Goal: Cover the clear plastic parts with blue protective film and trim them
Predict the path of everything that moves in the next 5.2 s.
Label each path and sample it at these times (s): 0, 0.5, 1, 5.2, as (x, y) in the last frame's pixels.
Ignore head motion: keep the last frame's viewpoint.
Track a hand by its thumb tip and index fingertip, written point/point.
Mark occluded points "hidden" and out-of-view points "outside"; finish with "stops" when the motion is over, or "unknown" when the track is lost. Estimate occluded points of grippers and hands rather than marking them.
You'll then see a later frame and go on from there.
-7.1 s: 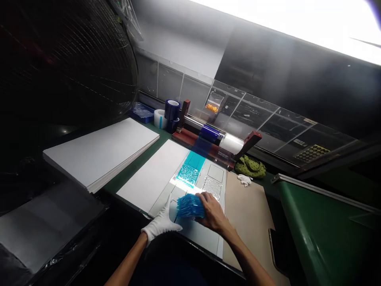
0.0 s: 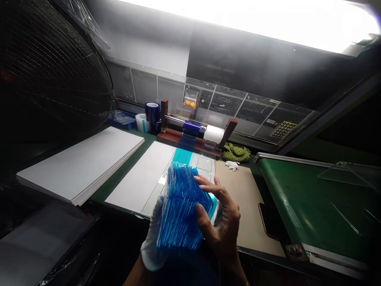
stack of blue film-covered plastic parts: (183, 208) (184, 208) (186, 208) (185, 197)
right hand: (196, 208)/(199, 192) (194, 207)/(200, 191) (193, 201)/(201, 187) (188, 206)/(192, 191)

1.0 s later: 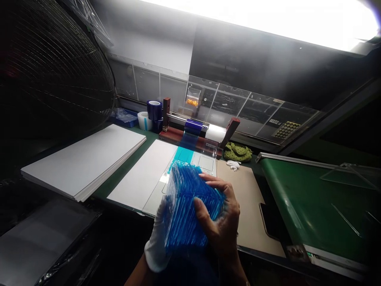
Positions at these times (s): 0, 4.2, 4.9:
stack of blue film-covered plastic parts: (189, 207) (187, 196) (137, 180)
left hand: (164, 203)/(187, 197) (183, 204)/(181, 192) (137, 173)/(134, 178)
right hand: (197, 200)/(206, 186) (189, 205)/(193, 190) (202, 201)/(201, 202)

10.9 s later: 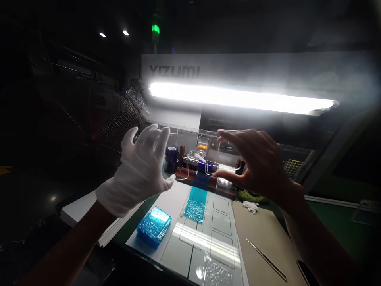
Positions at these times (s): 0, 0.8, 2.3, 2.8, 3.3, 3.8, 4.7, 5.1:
slim trimming knife: (266, 259) (266, 259) (266, 259) (254, 244) (228, 268) (227, 283) (275, 274) (275, 274)
clear plastic part: (171, 155) (167, 196) hidden (196, 273) outside outside (186, 283) outside
clear plastic part: (225, 155) (220, 187) (247, 223) stops
curved clear plastic sprue: (195, 156) (190, 186) hidden hidden hidden hidden hidden hidden
left hand: (175, 174)/(168, 127) (178, 208)/(175, 170) unknown
right hand: (215, 169)/(217, 137) (213, 211)/(209, 165) (250, 231)/(251, 220) (253, 237)/(248, 238) outside/(221, 271) outside (230, 261)/(237, 232) (210, 276)/(215, 226)

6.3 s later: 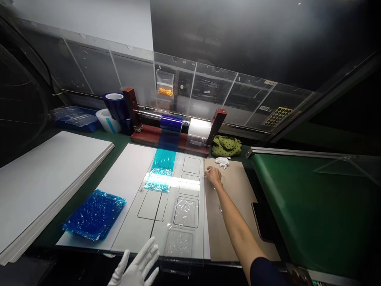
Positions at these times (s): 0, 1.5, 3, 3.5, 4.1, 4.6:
slim trimming knife: (232, 225) (232, 225) (232, 225) (228, 218) (185, 253) outside
clear plastic part: (215, 176) hidden hidden hidden (111, 282) outside
right hand: (208, 171)/(208, 169) (154, 255)/(153, 261) outside (227, 218)/(230, 215) (181, 257)/(174, 263) unknown

